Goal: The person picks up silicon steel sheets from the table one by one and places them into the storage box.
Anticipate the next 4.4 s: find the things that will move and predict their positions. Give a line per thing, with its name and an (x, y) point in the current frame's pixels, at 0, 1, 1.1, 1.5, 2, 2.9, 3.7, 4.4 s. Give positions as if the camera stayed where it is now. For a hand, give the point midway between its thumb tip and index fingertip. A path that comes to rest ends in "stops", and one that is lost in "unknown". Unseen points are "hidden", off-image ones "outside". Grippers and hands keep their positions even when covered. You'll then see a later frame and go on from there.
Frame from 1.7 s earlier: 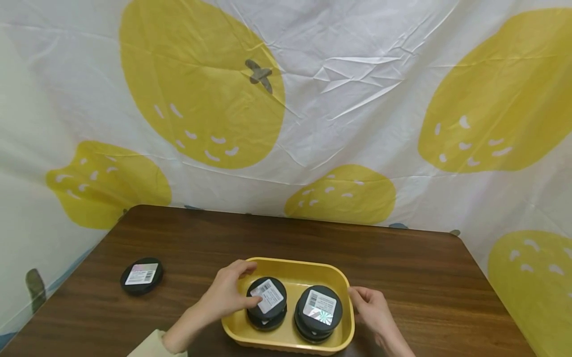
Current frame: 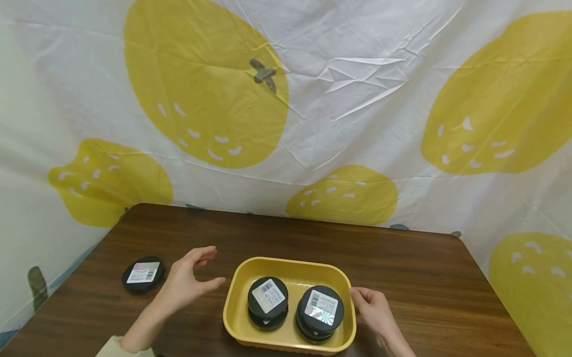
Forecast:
left hand: (222, 258) (204, 255) (203, 255) (195, 253) (188, 250) (179, 252) (175, 254) (165, 257)

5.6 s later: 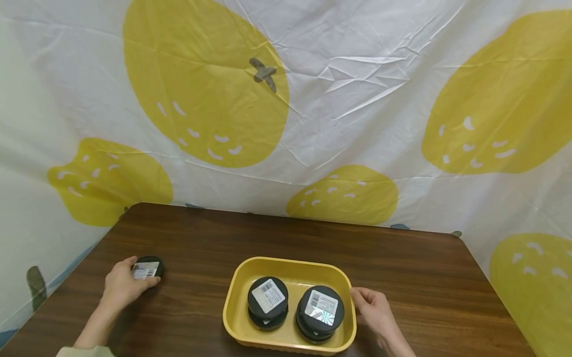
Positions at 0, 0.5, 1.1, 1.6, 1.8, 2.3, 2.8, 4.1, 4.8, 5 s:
round black labeled disc: (144, 273) (143, 272) (143, 273) (145, 274) (146, 273) (156, 267) (163, 264) (180, 261) (187, 262) (187, 260)
left hand: (152, 261) (148, 262) (147, 266) (148, 266) (148, 265) (159, 259) (167, 256) (183, 254) (189, 255) (189, 255)

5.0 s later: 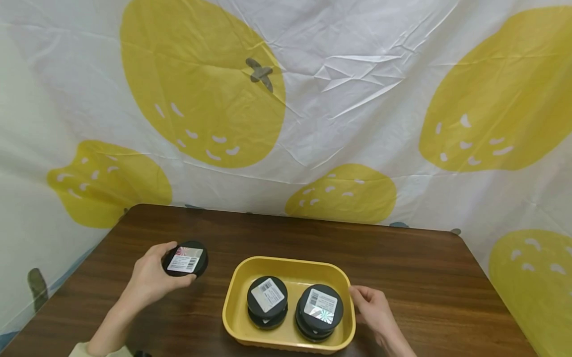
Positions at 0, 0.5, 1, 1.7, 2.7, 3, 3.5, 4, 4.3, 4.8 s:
round black labeled disc: (185, 260) (191, 261) (197, 263) (203, 264) (214, 264) (217, 265) (222, 267) (230, 270) (233, 272) (237, 274)
left hand: (189, 255) (194, 255) (199, 257) (205, 258) (215, 257) (218, 258) (224, 259) (232, 263) (234, 265) (237, 266)

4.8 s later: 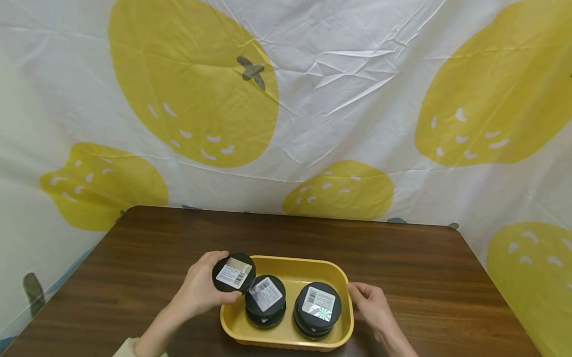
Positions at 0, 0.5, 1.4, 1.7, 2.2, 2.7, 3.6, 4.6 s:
round black labeled disc: (234, 274) (238, 277) (242, 280) (243, 280) (247, 282) (250, 284) (256, 287) (259, 289)
left hand: (234, 266) (238, 269) (242, 272) (243, 272) (246, 273) (250, 275) (254, 279) (256, 280)

